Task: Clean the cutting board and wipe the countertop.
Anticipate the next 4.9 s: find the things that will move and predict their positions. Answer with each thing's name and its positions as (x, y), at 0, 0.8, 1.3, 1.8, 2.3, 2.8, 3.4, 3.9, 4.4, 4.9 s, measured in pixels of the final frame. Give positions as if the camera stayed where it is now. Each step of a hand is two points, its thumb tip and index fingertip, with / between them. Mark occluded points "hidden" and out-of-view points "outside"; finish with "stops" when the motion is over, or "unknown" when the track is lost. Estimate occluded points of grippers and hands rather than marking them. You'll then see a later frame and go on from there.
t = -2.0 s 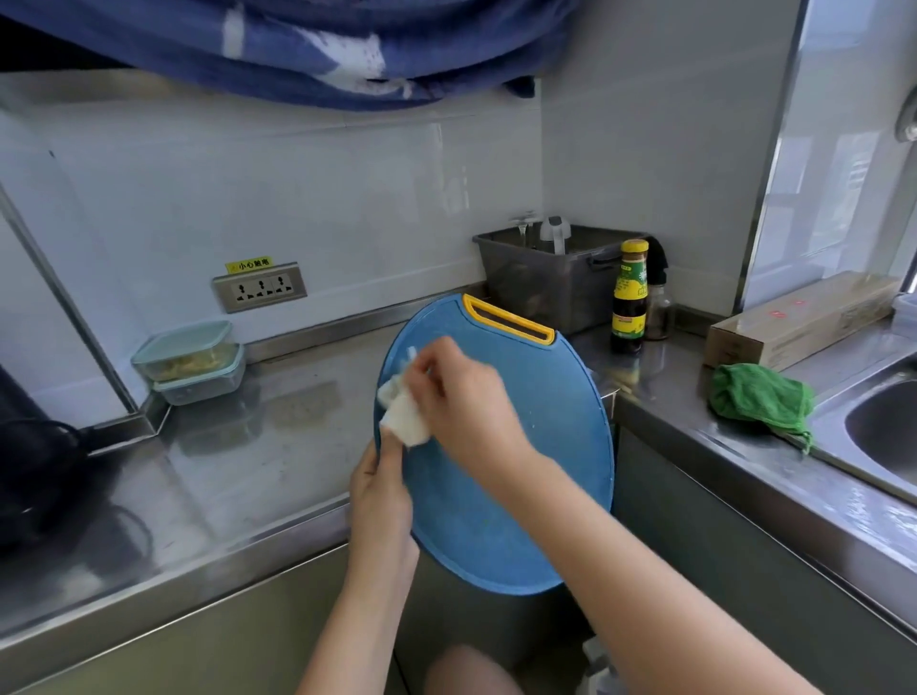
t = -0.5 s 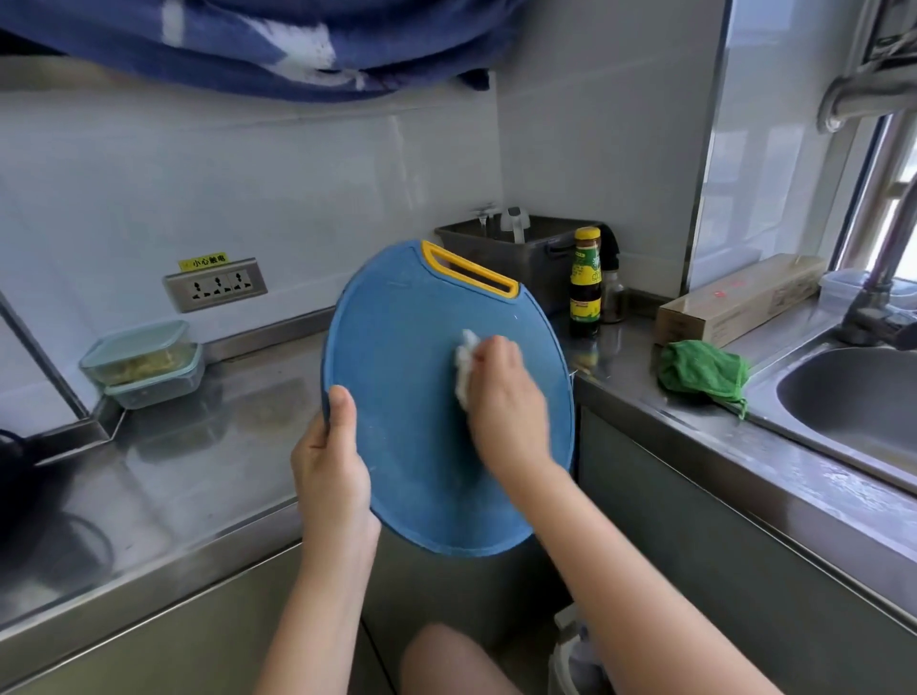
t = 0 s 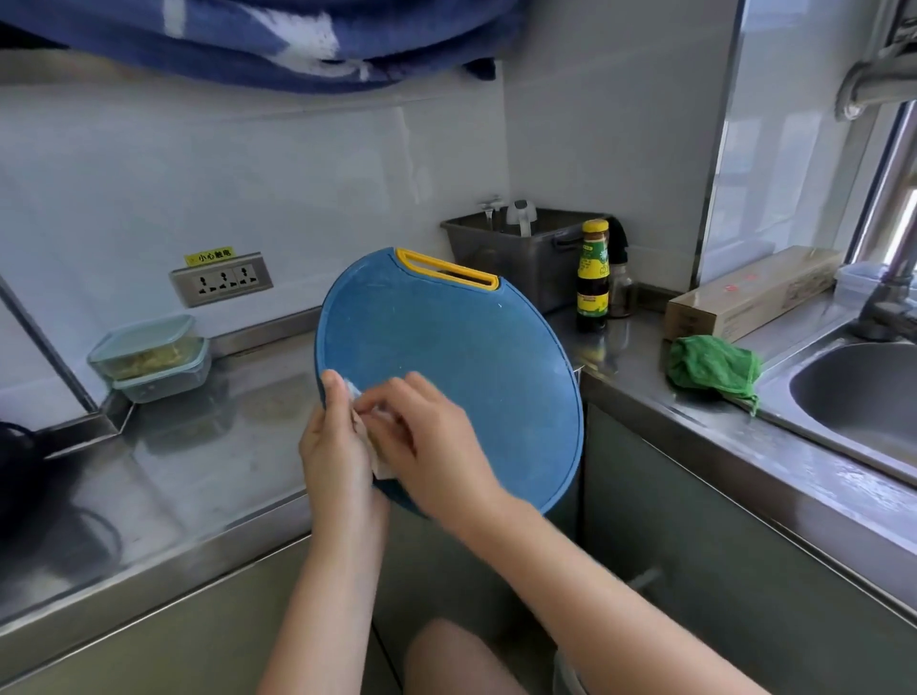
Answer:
round blue cutting board with yellow handle: (451, 384) (485, 408) (483, 430) (519, 455) (510, 440) (500, 404) (520, 424) (487, 409) (500, 405) (431, 381)
crumpled white paper towel: (370, 437) (337, 346) (609, 413) (554, 365) (642, 410) (611, 578) (402, 344) (636, 534) (523, 410) (594, 405)
left hand: (330, 369)/(370, 385) (371, 381)/(390, 370) (380, 390)/(406, 386) (424, 388)/(452, 391) (412, 382)/(435, 382) (379, 370)/(401, 370) (413, 386)/(431, 376) (375, 379)/(400, 376) (403, 370)/(428, 373) (322, 357)/(343, 358)
right hand: (371, 408)/(364, 403) (361, 331)/(345, 321) (616, 420)/(603, 407) (560, 385)/(548, 363) (666, 410)/(663, 391) (633, 555)/(628, 561) (430, 360)/(414, 345) (649, 518)/(665, 528) (526, 436)/(531, 429) (614, 391)/(606, 388)

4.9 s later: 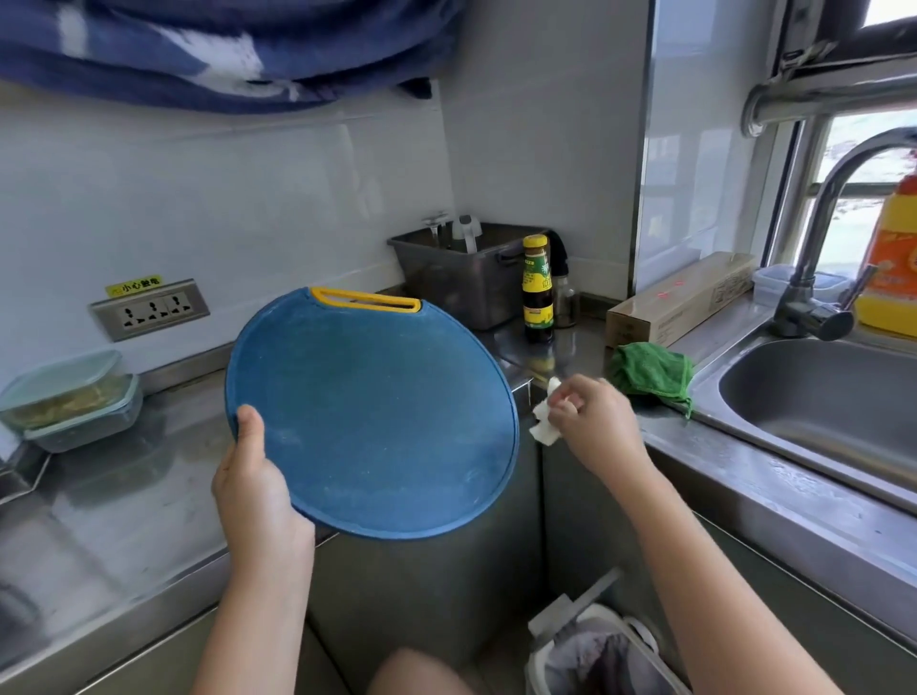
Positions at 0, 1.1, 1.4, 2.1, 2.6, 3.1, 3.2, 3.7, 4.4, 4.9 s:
round blue cutting board with yellow handle: (372, 413) (87, 421) outside outside (35, 405) (106, 476) (113, 503) (149, 531) (202, 484) (202, 484)
crumpled white paper towel: (546, 416) (564, 345) stops
green cleaning cloth: (653, 374) (399, 389) (181, 382) (67, 575) (201, 485) (306, 444) (315, 434) (301, 400) (369, 410) (390, 408)
black kitchen knife: (353, 362) (353, 362) (353, 362) (353, 362) (353, 362) (353, 362) (353, 362) (353, 362) (353, 362) (397, 358)
left hand: (253, 399)/(276, 397) outside outside outside outside outside outside outside (202, 412)/(221, 394) (409, 375)/(421, 363)
right hand: (558, 405)/(551, 403) (383, 313)/(416, 345) (175, 319)/(216, 359) (20, 615)/outside (174, 505)/(160, 478) (290, 467)/(268, 455) (289, 456)/(266, 441) (277, 407)/(273, 390) (345, 424)/(331, 403) (367, 418)/(349, 405)

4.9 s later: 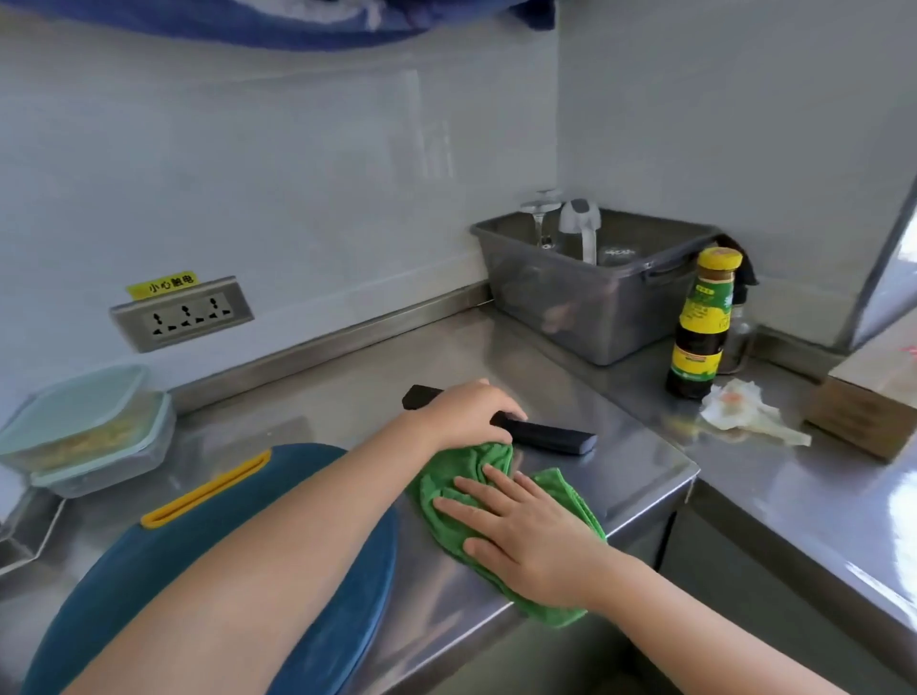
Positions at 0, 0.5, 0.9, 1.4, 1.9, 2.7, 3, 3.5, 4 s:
green cleaning cloth: (499, 516) (422, 439) (450, 391) (583, 421) (675, 476) (471, 500) (555, 550) (548, 619) (686, 531)
black kitchen knife: (502, 424) (428, 312) (410, 321) (442, 378) (443, 394) stops
left hand: (509, 437)/(523, 416) (434, 320)/(440, 304) (412, 329)/(415, 314) (464, 377)/(469, 365) (446, 404)/(451, 383) (354, 652)/(330, 571) (362, 654)/(353, 579) (411, 647)/(402, 569) (420, 630)/(420, 556)
right hand: (467, 538)/(434, 491) (386, 449)/(373, 420) (418, 389)/(421, 363) (537, 414)/(553, 382) (651, 499)/(647, 455) (435, 521)/(390, 500) (582, 619)/(534, 597) (561, 672)/(515, 660) (727, 549)/(673, 527)

